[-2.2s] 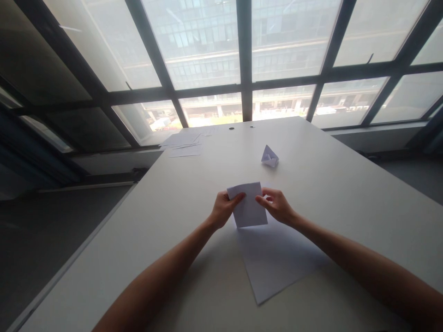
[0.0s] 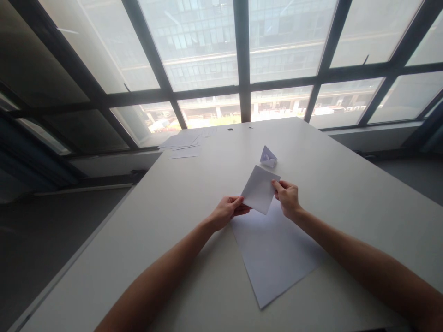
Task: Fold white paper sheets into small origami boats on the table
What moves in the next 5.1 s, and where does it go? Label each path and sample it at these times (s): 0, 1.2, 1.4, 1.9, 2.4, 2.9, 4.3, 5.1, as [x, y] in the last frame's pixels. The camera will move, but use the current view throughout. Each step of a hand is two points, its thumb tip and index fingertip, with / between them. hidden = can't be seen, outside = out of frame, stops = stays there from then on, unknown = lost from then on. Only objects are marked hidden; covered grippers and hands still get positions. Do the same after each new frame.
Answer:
folded white paper sheet: [260, 190] [250, 198] [249, 200] [247, 199] [250, 198] [248, 211] [246, 216] [245, 217]
left hand: [246, 197]/[251, 204] [240, 194]/[243, 196] [237, 190]/[242, 197] [235, 189]/[242, 190] [233, 188]/[237, 183] [243, 207]/[244, 199] [246, 215]/[244, 199] [239, 212]/[245, 200]
right hand: [272, 180]/[274, 187] [255, 202]/[256, 181] [249, 215]/[244, 191] [248, 212]/[247, 186] [264, 183]/[257, 187] [263, 202]/[257, 196] [260, 211]/[245, 210] [261, 215]/[246, 215]

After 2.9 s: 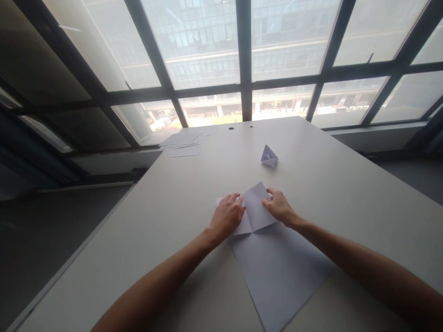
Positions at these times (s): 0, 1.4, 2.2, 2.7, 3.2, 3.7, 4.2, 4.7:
right hand: [264, 202]/[259, 196] [261, 211]/[246, 210] [262, 215]/[247, 215] [265, 216]/[248, 216] [263, 219]/[246, 214] [256, 222]/[247, 204] [263, 231]/[252, 206] [284, 225]/[272, 206]

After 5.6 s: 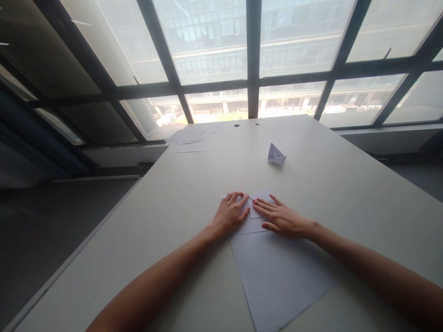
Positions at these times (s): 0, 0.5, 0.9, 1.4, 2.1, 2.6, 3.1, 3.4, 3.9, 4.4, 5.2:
left hand: [249, 209]/[250, 196] [249, 210]/[248, 196] [251, 214]/[247, 196] [254, 217]/[248, 196] [255, 217]/[249, 196] [250, 209]/[248, 196] [251, 213]/[248, 196] [239, 200]/[233, 192] [234, 195]/[226, 191] [235, 200]/[236, 200] [239, 213]/[251, 202]

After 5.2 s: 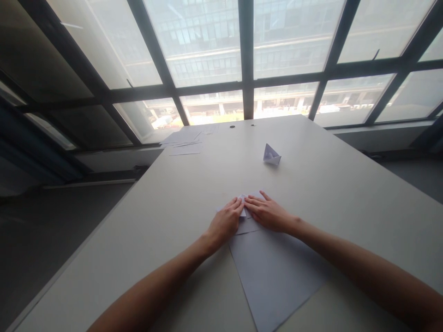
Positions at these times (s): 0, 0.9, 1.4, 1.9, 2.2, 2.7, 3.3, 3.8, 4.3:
left hand: [236, 214]/[247, 202] [246, 228]/[251, 215] [244, 229]/[250, 217] [244, 229]/[251, 216] [243, 224]/[249, 216] [241, 217]/[248, 217] [237, 242]/[241, 211] [211, 214]/[217, 211] [241, 207]/[237, 201]
right hand: [253, 213]/[242, 204] [252, 213]/[242, 205] [250, 208]/[242, 197] [246, 211]/[237, 200] [247, 210]/[237, 200] [245, 215]/[237, 201] [246, 216]/[238, 197] [247, 216]/[238, 198] [245, 216]/[239, 191]

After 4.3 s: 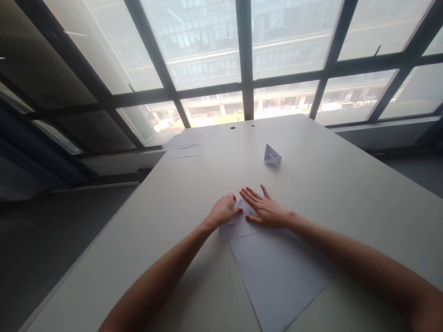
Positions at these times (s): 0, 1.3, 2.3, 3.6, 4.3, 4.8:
folded white paper sheet: [246, 219] [247, 208] [249, 213] [260, 188] [254, 196] [255, 201]
left hand: [241, 210]/[238, 204] [244, 198]/[244, 200] [249, 204]/[249, 205] [254, 206]/[254, 211] [239, 190]/[246, 198] [234, 187]/[239, 192]
right hand: [246, 218]/[240, 193] [262, 188]/[263, 194] [254, 200]/[257, 196] [260, 185]/[261, 182] [253, 194]/[253, 191] [253, 196]/[252, 193]

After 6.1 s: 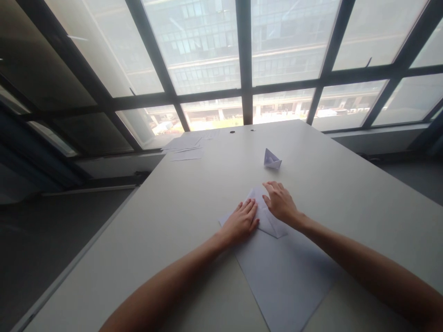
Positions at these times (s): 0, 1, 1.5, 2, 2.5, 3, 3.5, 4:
left hand: [259, 220]/[260, 205] [253, 216]/[256, 203] [255, 219]/[260, 206] [254, 220]/[263, 211] stops
right hand: [264, 197]/[261, 185] [265, 199]/[258, 191] [259, 209]/[258, 193] [269, 198]/[265, 200] [267, 201]/[264, 198] [266, 202]/[264, 196] [265, 197]/[265, 194] [266, 204]/[264, 202]

